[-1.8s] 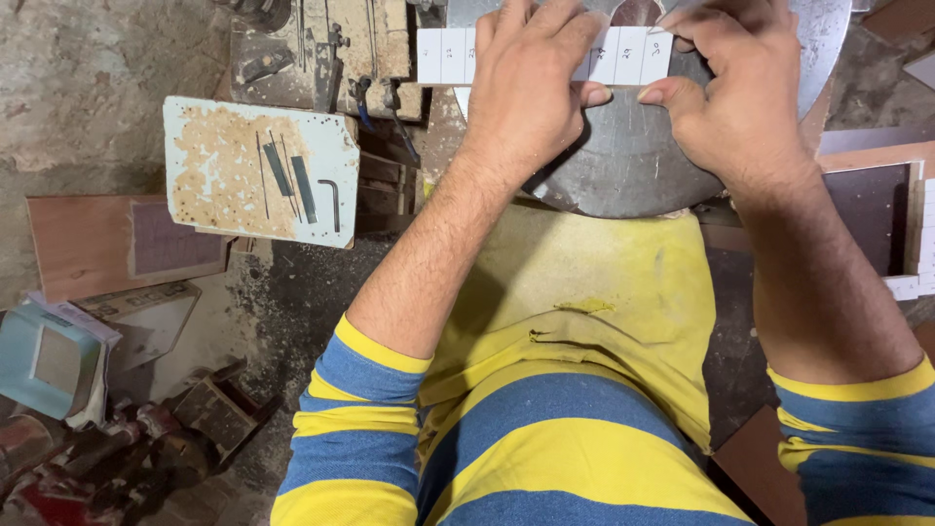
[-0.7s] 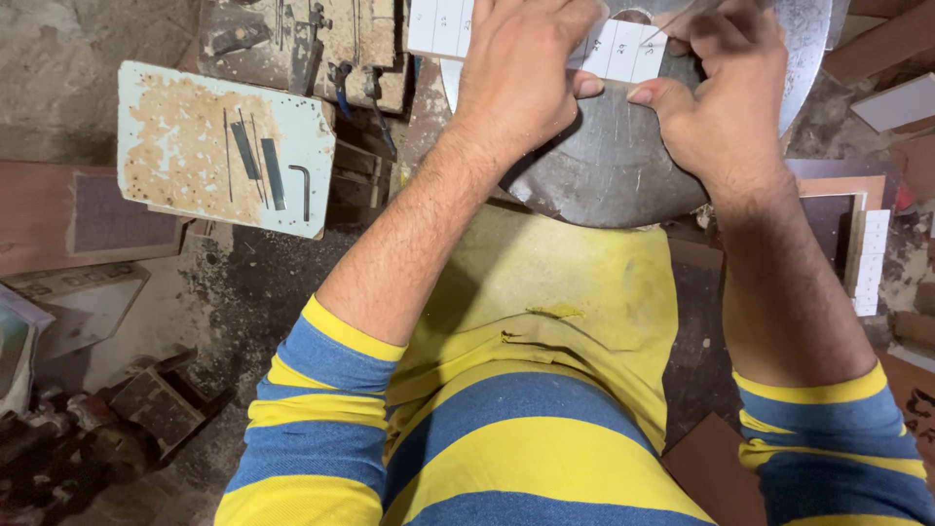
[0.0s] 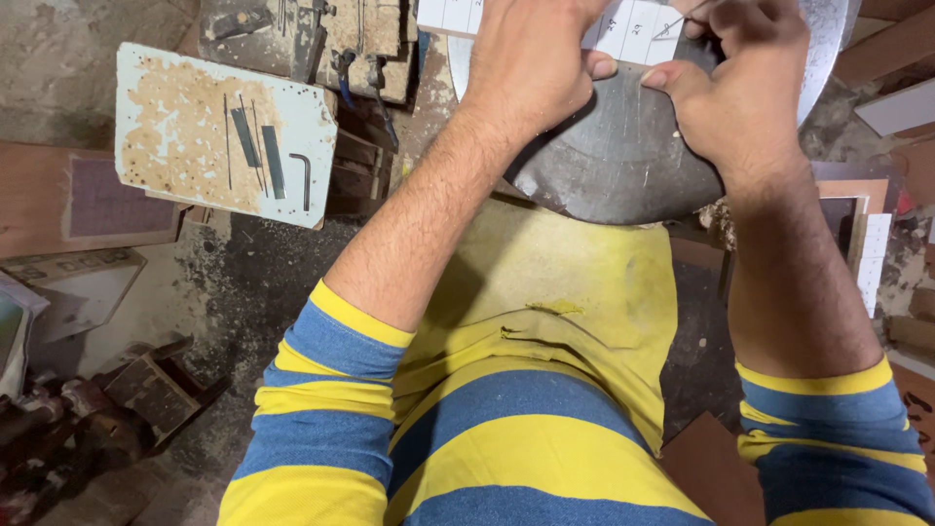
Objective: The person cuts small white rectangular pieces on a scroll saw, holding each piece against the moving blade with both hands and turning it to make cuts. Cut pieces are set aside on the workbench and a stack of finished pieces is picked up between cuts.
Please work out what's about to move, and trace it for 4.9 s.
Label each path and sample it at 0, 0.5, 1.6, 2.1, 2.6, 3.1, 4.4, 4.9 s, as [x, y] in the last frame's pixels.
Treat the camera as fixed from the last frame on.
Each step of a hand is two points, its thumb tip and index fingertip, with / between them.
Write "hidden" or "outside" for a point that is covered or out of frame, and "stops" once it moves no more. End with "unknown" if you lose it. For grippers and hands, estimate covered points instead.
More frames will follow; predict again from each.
white numbered wooden strip: [549, 19] [552, 13] [532, 6] [558, 91] [565, 70] [567, 62] [567, 54] [568, 46]
left hand: [608, 57]/[613, 2] [614, 51]/[606, 14] [604, 49]/[591, 0] [596, 126]/[621, 59] [601, 115]/[609, 44] [605, 106]/[608, 36] [602, 98]/[610, 26] [605, 89]/[609, 25]
right hand: [658, 78]/[694, 29] [661, 66]/[685, 26] [675, 71]/[709, 24] [631, 164]/[679, 63] [643, 123]/[665, 60] [657, 109]/[676, 58] [659, 104]/[676, 55] [661, 95]/[677, 45]

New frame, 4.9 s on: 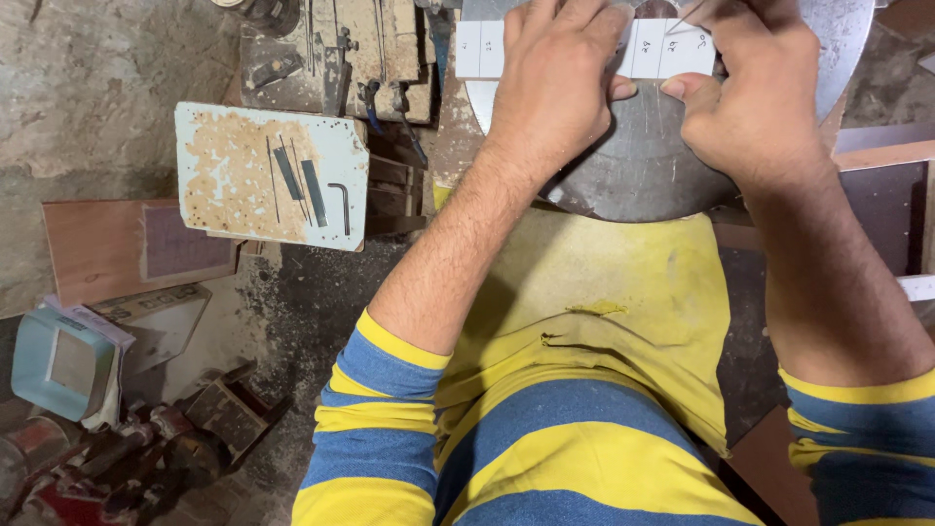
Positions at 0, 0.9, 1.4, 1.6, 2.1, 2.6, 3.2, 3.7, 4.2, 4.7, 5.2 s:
white numbered wooden strip: [583, 48] [586, 32] [589, 20] [589, 15] [586, 13] [556, 18] [593, 90] [604, 67] [602, 62] [603, 57] [603, 46]
left hand: [625, 85]/[622, 23] [629, 63]/[617, 17] [632, 45]/[620, 16] [634, 42]/[622, 11] [640, 38]/[620, 12] [604, 47]/[606, 3] [602, 114]/[632, 49] [614, 101]/[618, 34] [614, 97]/[618, 34] [619, 90]/[620, 25] [619, 76]/[624, 7]
right hand: [684, 83]/[695, 32] [686, 60]/[707, 11] [689, 54]/[703, 5] [691, 53]/[710, 7] [701, 43]/[716, 2] [705, 51]/outside [659, 127]/[672, 58] [681, 102]/[689, 54] [683, 99]/[692, 53] [688, 98]/[698, 49] [694, 90]/[701, 33]

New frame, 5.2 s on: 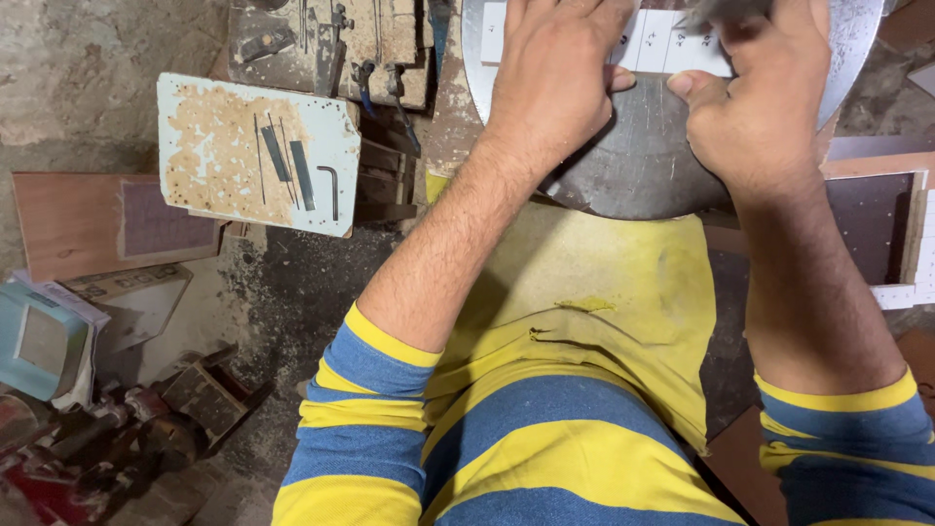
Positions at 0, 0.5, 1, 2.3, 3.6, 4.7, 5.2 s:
white numbered wooden strip: [605, 38] [608, 28] [609, 19] [576, 1] [611, 83] [614, 60] [618, 55]
left hand: [620, 70]/outside [623, 59]/outside [628, 48]/[629, 5] unknown
right hand: [694, 89]/[705, 30] [689, 76]/[717, 7] [689, 66]/outside [698, 46]/outside [676, 134]/[678, 69] [684, 109]/[686, 49] [686, 112]/[694, 48]

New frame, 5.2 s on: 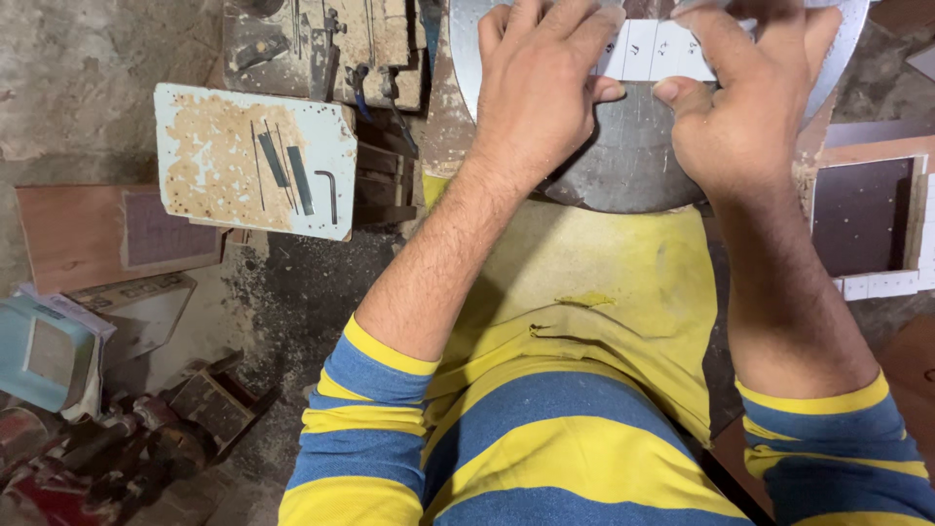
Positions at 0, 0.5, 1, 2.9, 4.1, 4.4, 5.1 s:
white numbered wooden strip: [609, 50] [609, 43] [617, 31] outside [619, 68] [620, 61] [623, 54]
small white numbered blocks: hidden hidden hidden outside [715, 67] [716, 59] [714, 54]
left hand: [618, 83]/[614, 13] [618, 77]/[617, 7] [624, 69]/outside unknown
right hand: [680, 104]/[685, 39] [677, 94]/[687, 26] [678, 79]/[689, 24] [700, 34]/outside [662, 114]/[677, 45] [666, 108]/[678, 42] [674, 103]/[683, 40]

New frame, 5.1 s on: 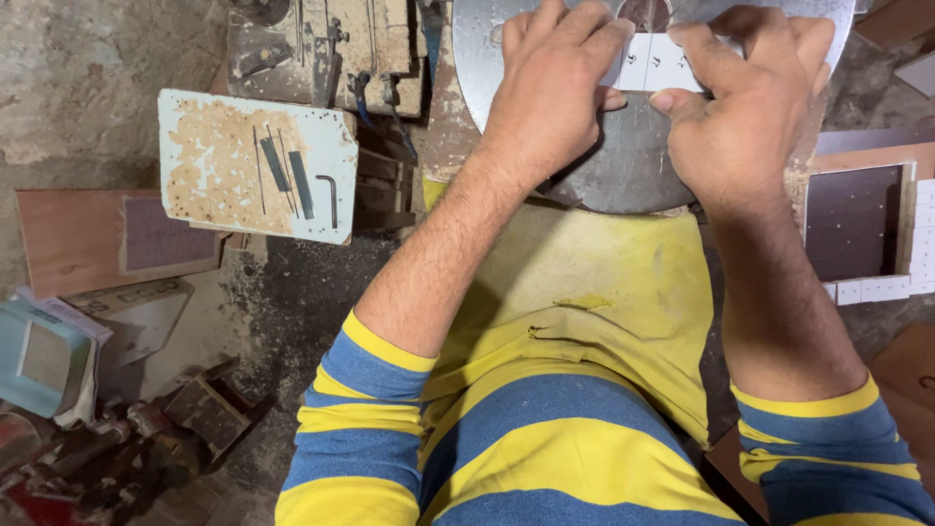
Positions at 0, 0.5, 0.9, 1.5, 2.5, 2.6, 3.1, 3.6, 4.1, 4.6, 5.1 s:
white numbered wooden strip: [619, 61] [617, 61] [617, 61] [622, 61] [625, 42] [626, 40] [631, 27] [630, 16] [630, 11] [618, 7] [476, 33]
small white numbered blocks: [707, 61] [705, 64] [705, 64] [710, 64] [702, 49] [703, 47] [706, 34] [705, 23] [773, 125] [816, 191] [849, 240]
left hand: [616, 99]/[626, 24] [614, 100]/[626, 25] [614, 100]/[628, 25] [618, 98]/[630, 25] [622, 76]/[635, 4] [621, 74]/[635, 4] [629, 57]/[637, 1] [634, 44]/[633, 3] [633, 37]/[630, 5] [617, 32]/outside [470, 73]/[485, 10]
right hand: [670, 109]/[677, 48] [668, 114]/[680, 58] [670, 120]/[681, 66] [669, 115]/[684, 52] [679, 99]/[692, 31] [680, 99]/[695, 34] [681, 85]/[707, 25] [680, 70]/[725, 9] [677, 58]/[714, 6] [719, 45]/outside [819, 236]/[864, 228]

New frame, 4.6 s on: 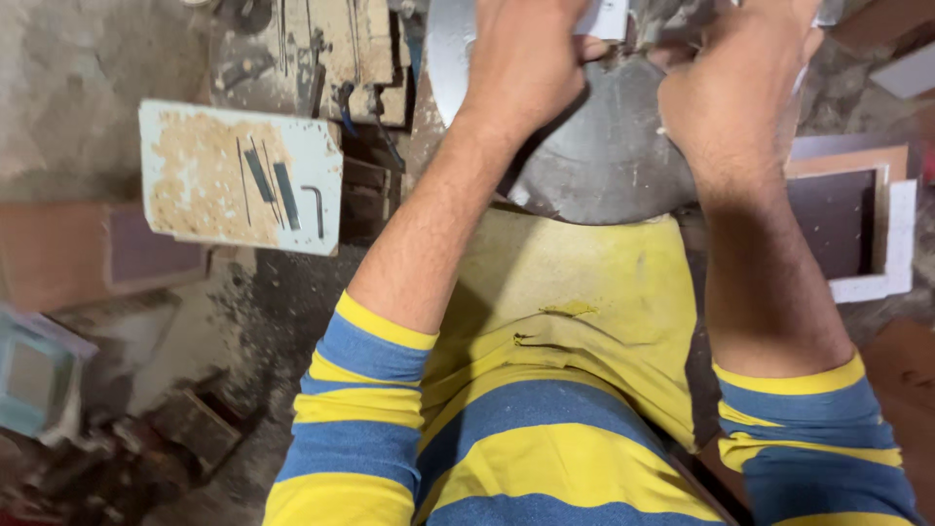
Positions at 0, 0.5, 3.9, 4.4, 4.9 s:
white numbered wooden strip: [596, 18] [455, 44] [340, 27] [366, 24] [428, 78]
small white numbered blocks: [797, 194] [830, 242] hidden hidden [821, 262]
left hand: [596, 42]/[589, 3] [451, 84]/[464, 22] [349, 57]/[336, 47] [373, 51]/[364, 32] [456, 116]/[435, 43]
right hand: [696, 54]/[727, 0] [801, 238]/[844, 229] unknown

